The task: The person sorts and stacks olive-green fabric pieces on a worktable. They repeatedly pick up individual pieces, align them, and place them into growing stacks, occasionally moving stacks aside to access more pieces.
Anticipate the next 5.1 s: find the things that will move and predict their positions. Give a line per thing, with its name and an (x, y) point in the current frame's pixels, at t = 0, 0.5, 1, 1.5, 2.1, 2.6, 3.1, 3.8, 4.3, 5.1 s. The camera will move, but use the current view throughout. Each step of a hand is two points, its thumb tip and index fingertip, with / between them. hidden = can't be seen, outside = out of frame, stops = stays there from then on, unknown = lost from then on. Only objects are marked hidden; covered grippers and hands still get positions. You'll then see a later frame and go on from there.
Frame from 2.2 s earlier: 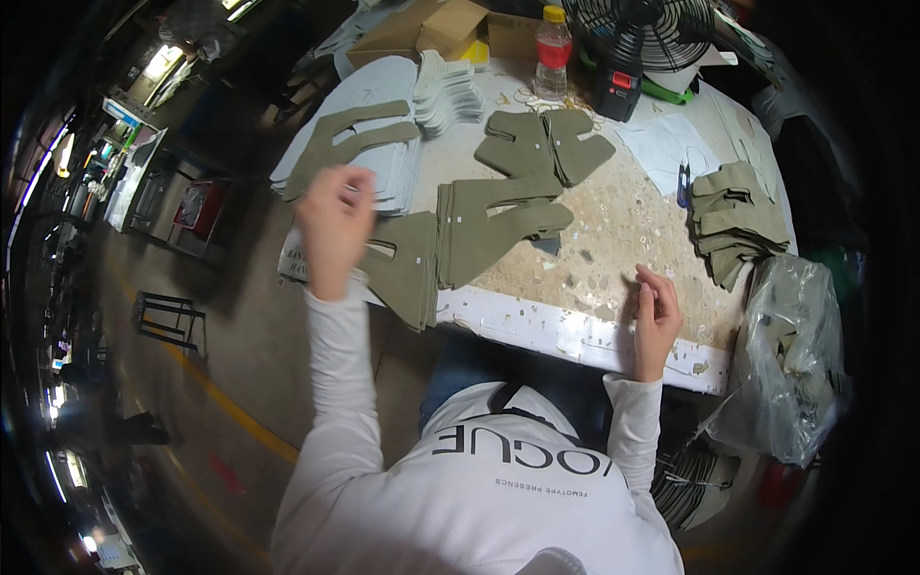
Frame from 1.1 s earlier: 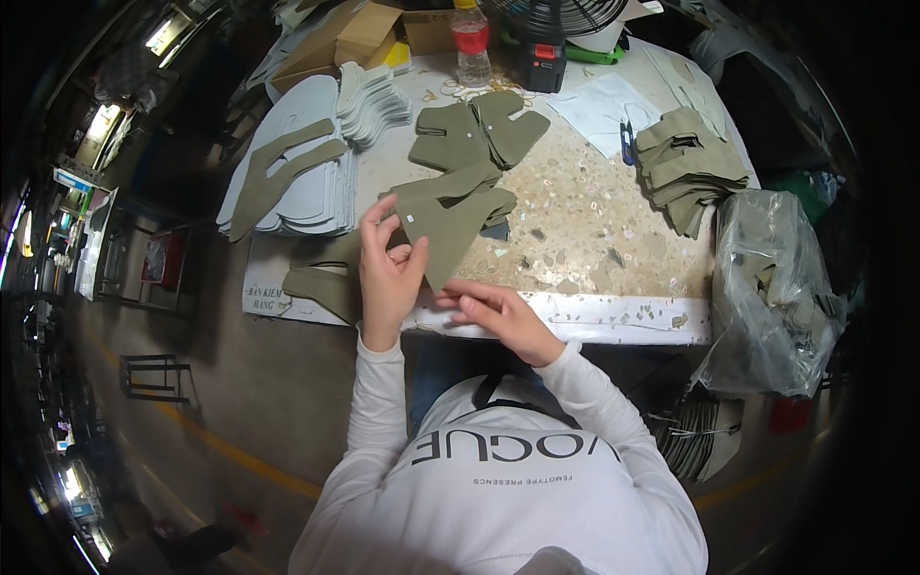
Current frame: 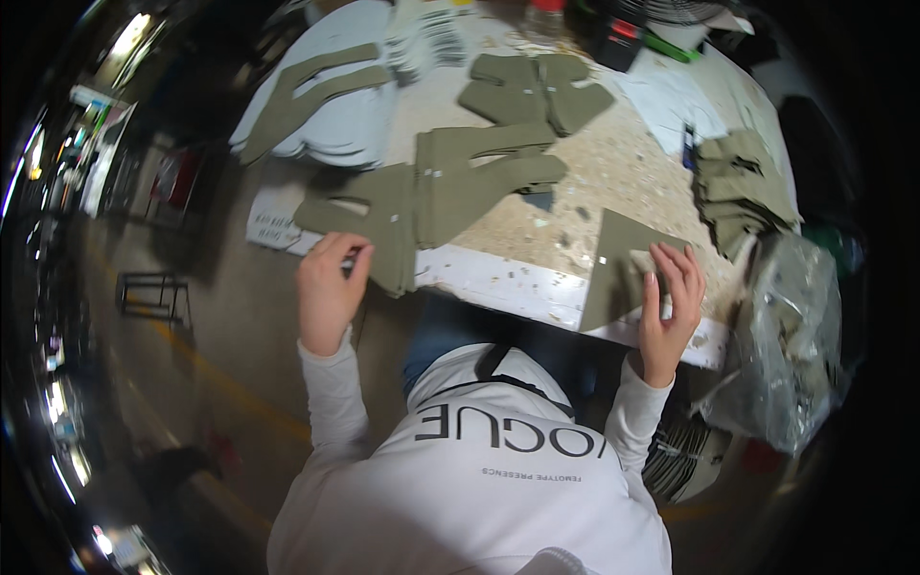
long olive forked fabric piece: (624, 266) (626, 250) (622, 257) (613, 263) (606, 270) (607, 269) (610, 278) stops
long olive forked fabric piece: (377, 214) (370, 218) (453, 171) (558, 252) (558, 256) stops
short olive notched fabric piece: (509, 89) (509, 89) (509, 89) (509, 89) (509, 89) (509, 89) (509, 89) (512, 86) (505, 79) (528, 158)
short olive notched fabric piece: (572, 95) (572, 95) (572, 95) (572, 95) (572, 95) (572, 95) (572, 95) (571, 90) (566, 90) (668, 213)
left hand: (368, 250)/(361, 244) (390, 257)/(370, 242) (497, 197)/(507, 179) (541, 319)/(560, 308) (548, 340)/(567, 317) (476, 213)/(464, 178) (469, 133)/(458, 111) (491, 127)/(505, 110) (489, 73)/(487, 69) (502, 117)/(504, 105)
right hand: (653, 277)/(654, 251) (604, 299)/(603, 269) (574, 335)/(595, 275) (601, 333)/(597, 302) (576, 347)/(584, 317) (570, 330)/(577, 307) (680, 204)/(678, 188) (563, 136)/(565, 119) (568, 139)/(565, 121) (709, 187)/(707, 177)

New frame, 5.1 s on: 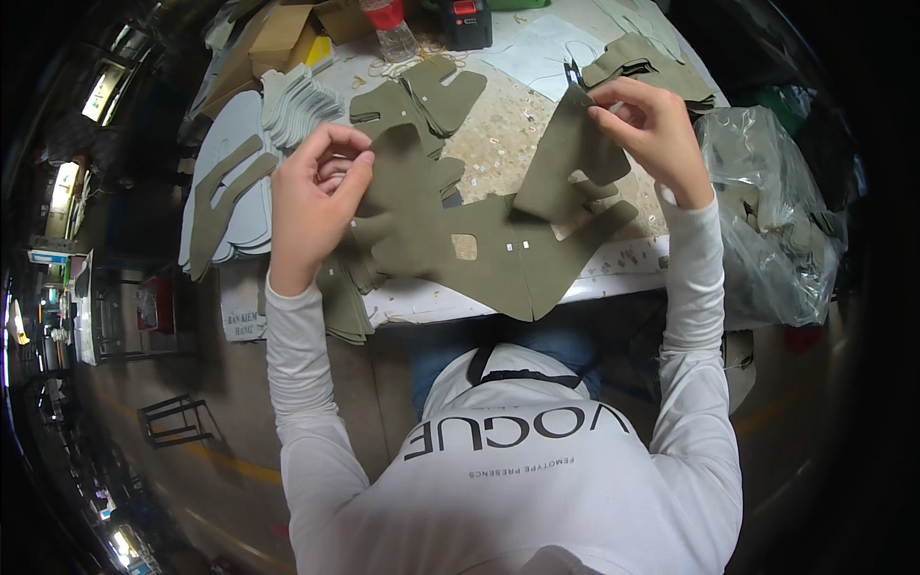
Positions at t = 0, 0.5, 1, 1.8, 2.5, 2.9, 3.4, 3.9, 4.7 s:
long olive forked fabric piece: (551, 253) (551, 253) (579, 243) (575, 263) (412, 269) (434, 277) (488, 288) (497, 287) (469, 284)
long olive forked fabric piece: (492, 259) (492, 259) (435, 266) (441, 267) (441, 267) (552, 274) (581, 268) (685, 229) (556, 274)
short olive notched fabric piece: (402, 180) (483, 230) (483, 231) (480, 227) (480, 227) (530, 226) (574, 228) (671, 193) (567, 229)
short olive notched fabric piece: (568, 158) (547, 219) (541, 230) (546, 244) hidden hidden (466, 258) (471, 258) hidden
left hand: (365, 155)/(363, 144) (480, 298)/(496, 274) (479, 297)/(508, 271) (522, 251)/(518, 218) (385, 287)/(384, 244) (419, 291)/(417, 243) (449, 290)/(446, 247) (455, 291)/(448, 247) (432, 285)/(428, 258)
right hand: (598, 112)/(594, 103) (561, 290)/(551, 268) (562, 315)/(550, 291) (571, 312)/(562, 288) (531, 269)/(537, 215) (574, 267)/(560, 218) (599, 266)/(583, 227) (705, 234)/(688, 185) (599, 250)/(581, 219)

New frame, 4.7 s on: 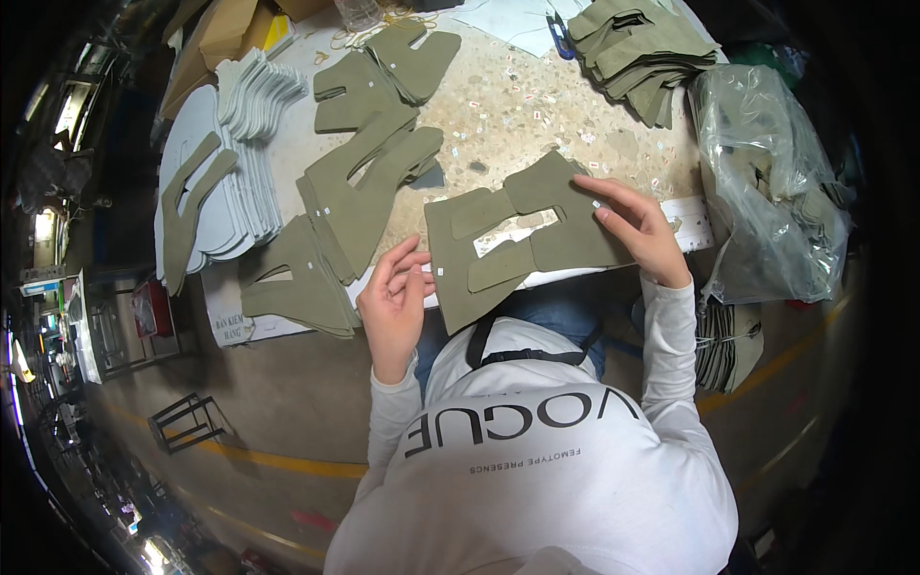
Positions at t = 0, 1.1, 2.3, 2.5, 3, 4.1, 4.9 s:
long olive forked fabric piece: (459, 263) (527, 205) hidden hidden hidden hidden hidden
long olive forked fabric piece: (351, 206) (351, 206) (351, 206) (354, 204) (371, 202) (539, 204) (526, 203)
long olive forked fabric piece: (302, 277) (302, 277) (302, 277) (302, 277) (302, 277) (311, 270) (300, 243)
left hand: (420, 267)/(412, 237) (467, 273)/(459, 224) (338, 247)/(333, 246) (345, 235)/(331, 241) (368, 237)/(333, 197) (342, 324)/(324, 308) (309, 248)/(304, 237)
right hand: (599, 218)/(577, 184) (505, 263)/(478, 206) (701, 88)/(670, 42) (638, 214)/(601, 181) (421, 242)/(386, 238) (639, 177)/(625, 141) (520, 289)/(506, 242)

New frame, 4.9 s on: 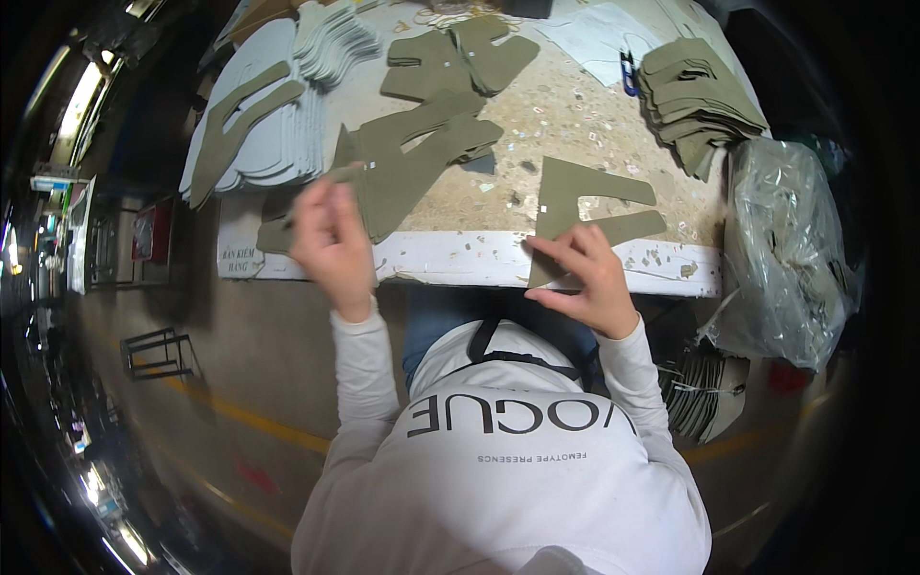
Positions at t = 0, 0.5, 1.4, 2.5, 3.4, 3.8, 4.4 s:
long olive forked fabric piece: (565, 211) (559, 221) (560, 223) (471, 201) (496, 245) (503, 246) (492, 238)
long olive forked fabric piece: (333, 194) (498, 222) (503, 230) (551, 254) (605, 235) (607, 245) (609, 246)
left hand: (350, 197)/(347, 185) (512, 294)/(531, 284) (435, 224)/(454, 211) (466, 229)/(449, 180) (470, 256)/(459, 213) (467, 254)/(456, 210) (394, 220)/(394, 198)
right hand: (538, 291)/(537, 243) (562, 296)/(549, 269) (565, 286)/(569, 258) (569, 251)/(591, 183) (608, 268)/(625, 230) (610, 281)/(621, 251) (674, 241)/(671, 224)

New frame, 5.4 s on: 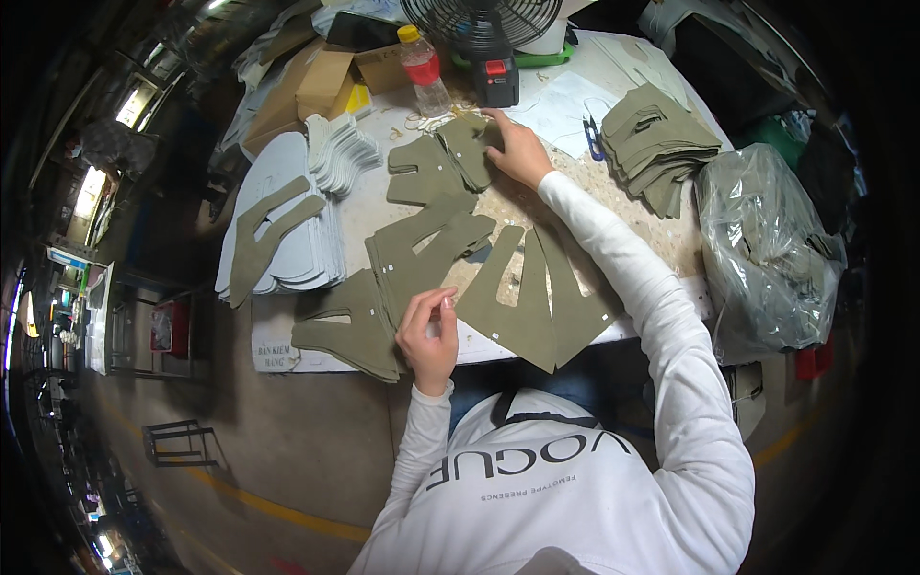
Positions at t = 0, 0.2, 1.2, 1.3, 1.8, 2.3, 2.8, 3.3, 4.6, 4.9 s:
short olive notched fabric piece: (473, 145) (484, 145) (529, 316) stops
short olive notched fabric piece: (424, 170) (424, 170) (424, 170) (424, 170) (424, 170) (417, 171) (449, 120) (559, 289) (577, 315) (579, 313)
left hand: (446, 299)/(450, 291) (442, 299)/(444, 290) (459, 317)/(445, 284) (460, 319)/(446, 287) (442, 306)/(435, 288) (436, 305)/(438, 294) (433, 306)/(436, 296) (490, 311)/(486, 287) (471, 329)/(448, 293) (470, 330)/(446, 297)
right hand: (491, 146)/(484, 117) (490, 129)/(479, 116) (546, 335)/(534, 298) (545, 336)/(535, 299) (560, 298)/(557, 282) (433, 189)/(430, 180) (462, 114)/(458, 108) (571, 277)/(570, 265) (628, 293)/(627, 276) (630, 295)/(641, 273)

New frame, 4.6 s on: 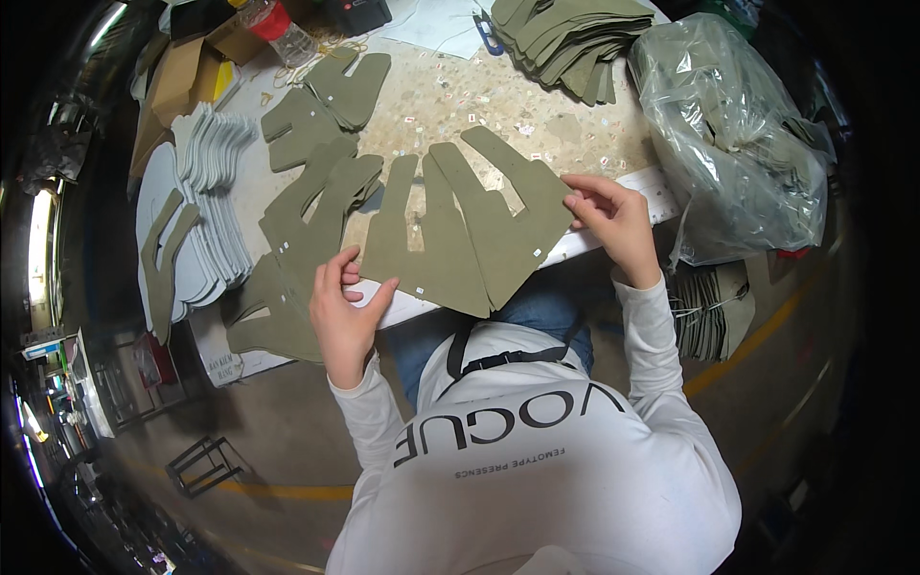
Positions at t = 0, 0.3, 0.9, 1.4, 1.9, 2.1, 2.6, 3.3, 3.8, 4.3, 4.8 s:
long olive forked fabric piece: (417, 267) (417, 267) (382, 265) (485, 227) (389, 265) (397, 300) (405, 284) (495, 246) (403, 255) (401, 269) (400, 254)
long olive forked fabric piece: (522, 230) (521, 230) (580, 194) (602, 182) (551, 186) (437, 263) (482, 236) (501, 233) (515, 231) (626, 168) (409, 235)
short olive notched fabric piece: (453, 260) (454, 261) (399, 273) (486, 269) (421, 254) (406, 250) (379, 244) (450, 239) (398, 234) (391, 238) hidden
short olive notched fabric piece: (510, 237) (511, 236) (586, 172) (600, 158) (552, 159) (456, 211) (488, 215) hidden hidden hidden hidden
left hand: (392, 283)/(357, 251) (392, 283)/(357, 255) (361, 279)/(313, 250) (427, 242)/(441, 198) (365, 302)/(356, 276) (369, 313)/(361, 289) (376, 293)/(366, 255) (404, 282)/(411, 211) (380, 270)/(371, 224) (377, 287)/(370, 242) (375, 284)/(361, 236)
right hand: (568, 200)/(563, 180) (570, 202)/(579, 174) (604, 194)/(629, 152) (623, 169)/(612, 132) (606, 156)/(565, 98) (520, 202)/(476, 151) (517, 207)/(489, 176) (564, 253)/(553, 214) (555, 234)/(542, 193) (652, 166)/(623, 119) (406, 279)/(380, 246)

